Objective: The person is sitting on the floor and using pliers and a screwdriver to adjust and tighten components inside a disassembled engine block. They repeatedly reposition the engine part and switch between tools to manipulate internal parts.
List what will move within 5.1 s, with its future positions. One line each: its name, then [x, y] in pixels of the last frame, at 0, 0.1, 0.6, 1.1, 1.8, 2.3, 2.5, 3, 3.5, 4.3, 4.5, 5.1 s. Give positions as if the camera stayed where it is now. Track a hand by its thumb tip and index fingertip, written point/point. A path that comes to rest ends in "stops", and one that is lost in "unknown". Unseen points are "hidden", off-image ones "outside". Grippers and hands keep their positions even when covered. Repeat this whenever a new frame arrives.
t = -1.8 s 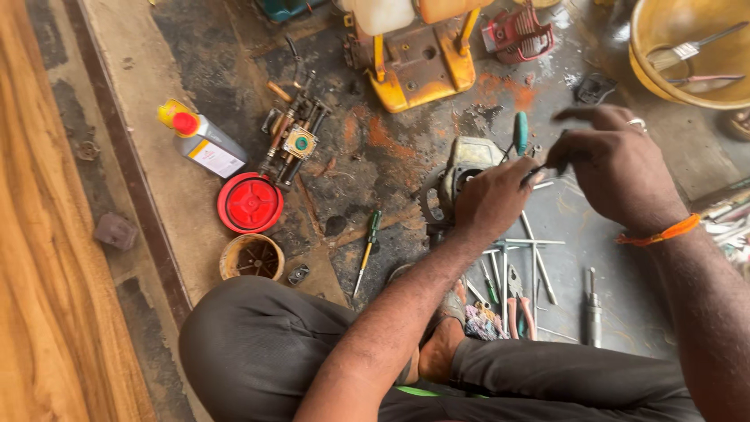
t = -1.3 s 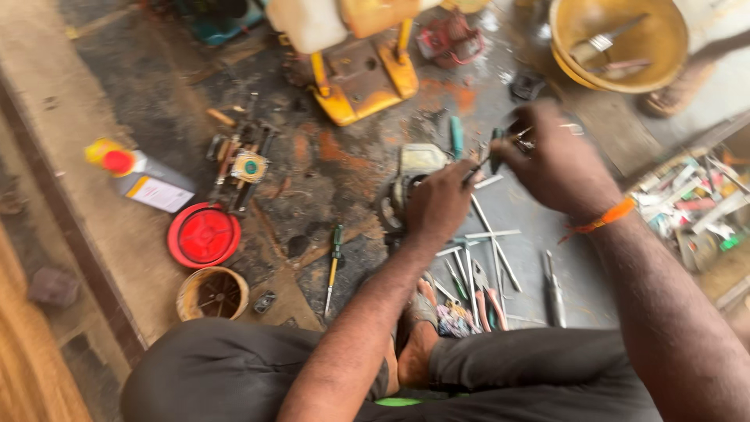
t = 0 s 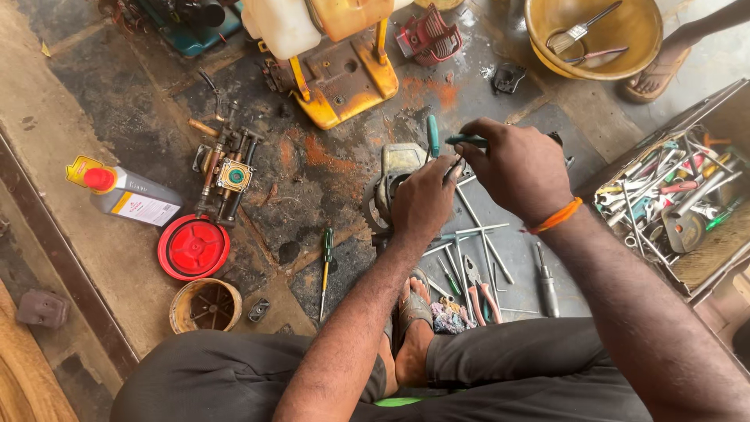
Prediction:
right hand: [457, 148]/[468, 137] [450, 159]/[467, 143] [480, 153]/[490, 126] [475, 149]/[457, 143] [473, 153]/[488, 132] [471, 143]/[459, 141] [476, 154]/[485, 128] [473, 137]/[467, 144] [476, 136]/[495, 118] [474, 151]/[473, 134] [490, 118]/[490, 88] [464, 137]/[460, 137]

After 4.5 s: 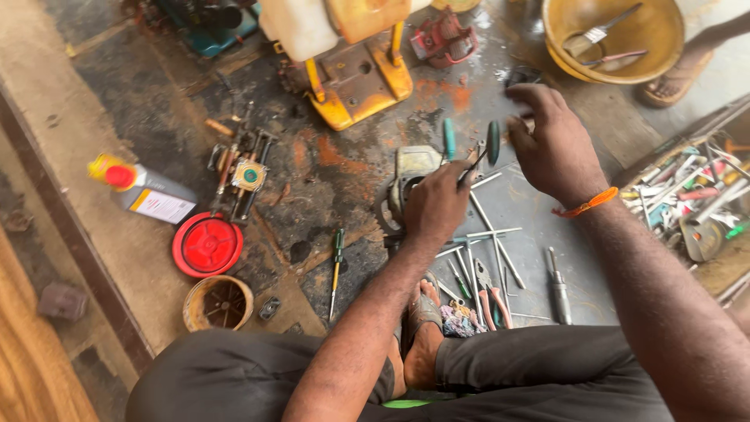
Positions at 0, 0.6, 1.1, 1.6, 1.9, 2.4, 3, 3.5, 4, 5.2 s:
teal T-handle hex wrench: [486, 150] [484, 160] [481, 159] [489, 151] [488, 149] [485, 159] [487, 149] [479, 164] [485, 152] [475, 127]
left hand: [472, 177]/[469, 167] [475, 178]/[470, 167] [472, 178]/[469, 171] [474, 176]/[469, 166] [475, 176]/[469, 164] [473, 176]/[470, 166] [477, 174]/[469, 165] [476, 174]/[468, 170] [477, 176]/[472, 166] [483, 164]/[477, 159]
right hand: [512, 123]/[513, 94] [485, 142]/[482, 142] [500, 135]/[523, 122] [490, 155]/[479, 134] [494, 155]/[512, 130] [496, 144]/[487, 142] [491, 157]/[520, 142] [485, 147]/[476, 148] [505, 123]/[515, 100] [488, 187]/[482, 176]

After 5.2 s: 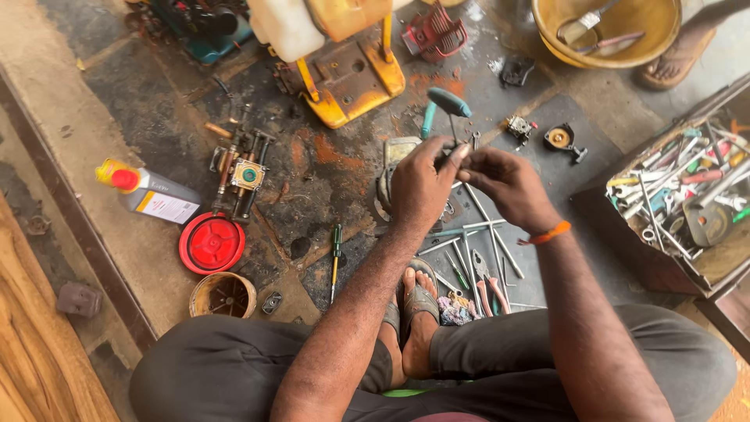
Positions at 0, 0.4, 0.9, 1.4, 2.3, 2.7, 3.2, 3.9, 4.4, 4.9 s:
teal T-handle hex wrench: [451, 117] [366, 148] [399, 203] [408, 179] [406, 184] [397, 194] [406, 185] [406, 183] [401, 187] [412, 184]
left hand: [460, 155]/[455, 150] [362, 167]/[380, 182] [401, 242]/[411, 244] [402, 204]/[397, 195] [400, 212]/[400, 195] [403, 203]/[402, 191] [404, 199]/[389, 195] [399, 210]/[394, 202] [400, 212]/[399, 197] [406, 212]/[393, 189]
right hand: [466, 177]/[460, 166] [435, 225]/[432, 217] [408, 204]/[402, 196] [410, 189]/[421, 180] [407, 189]/[391, 176] [400, 185]/[388, 184] [401, 209]/[414, 191] [383, 208]/[397, 185] [389, 200]/[389, 187] [393, 195]/[400, 186]

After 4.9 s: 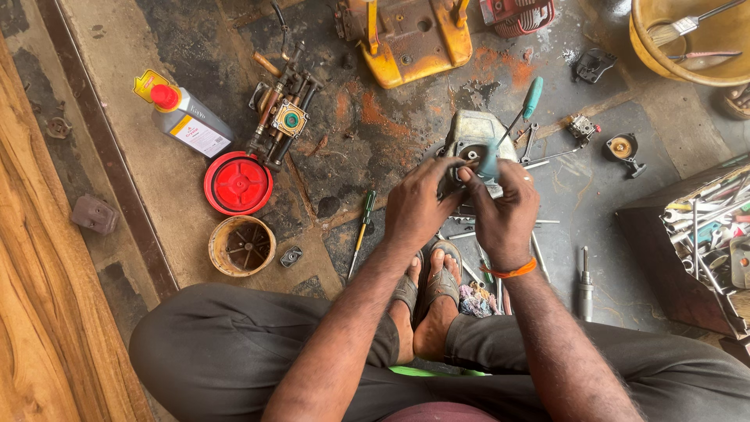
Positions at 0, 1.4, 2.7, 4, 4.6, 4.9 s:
teal T-handle hex wrench: [480, 164] [480, 168] [501, 144] [480, 131] [475, 114] [482, 120]
gray metal engine block: [478, 159] [478, 159] [478, 159] [464, 173] [476, 170] [471, 173]
left hand: [463, 193]/[453, 166] [458, 192]/[455, 177] [454, 195]/[443, 180] [456, 152]/[453, 141] stops
right hand: [460, 174]/[469, 165] [457, 188]/[473, 159] [476, 167]/[480, 156] [459, 144]/[464, 141] [468, 142]/[485, 117] [458, 136]/[469, 129]

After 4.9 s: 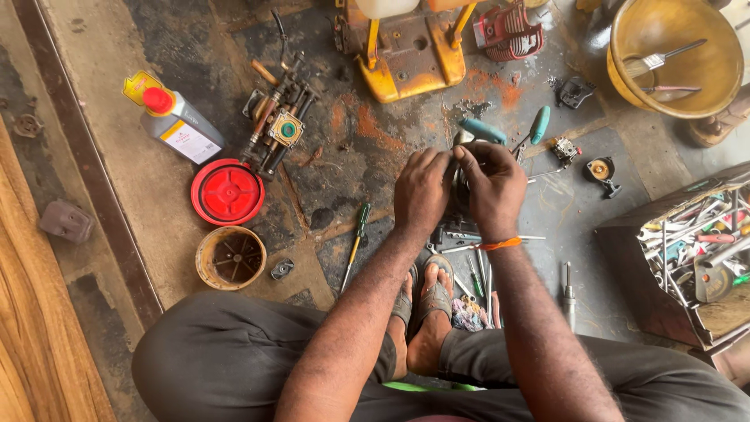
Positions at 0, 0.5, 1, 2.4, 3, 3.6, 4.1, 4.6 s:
teal T-handle hex wrench: [478, 137] [483, 144] [470, 138] [475, 141] [465, 135] [474, 133] [458, 143] [469, 143]
right hand: [458, 151]/[466, 145] [460, 148]/[462, 151] [488, 149]/[516, 114] [484, 114]/[503, 88] [475, 127]/[485, 114] [480, 123]/[487, 100] [472, 127]/[466, 122] [469, 113]/[474, 109]

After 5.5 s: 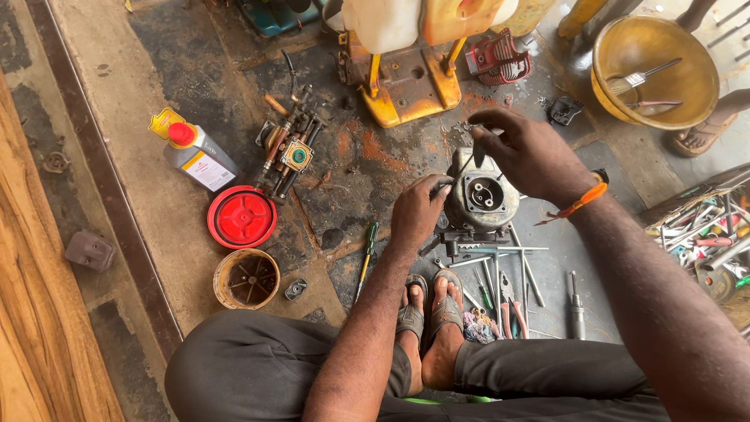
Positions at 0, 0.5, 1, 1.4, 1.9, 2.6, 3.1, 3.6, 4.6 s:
left hand: [448, 189]/[446, 181] [457, 178]/[456, 168] [462, 178]/[447, 168] [464, 179]/[460, 167] [461, 177]/[450, 173] [465, 177]/[458, 162] [464, 176]/[451, 171] [467, 179]/[459, 168] [460, 181]/[452, 175]
right hand: [478, 139]/[471, 127] [474, 149]/[474, 138] [465, 150]/[488, 138] [482, 155]/[467, 133] [469, 152]/[480, 128] [475, 157]/[467, 151] [484, 145]/[514, 130] [486, 148]/[471, 141] [475, 151]/[479, 118]

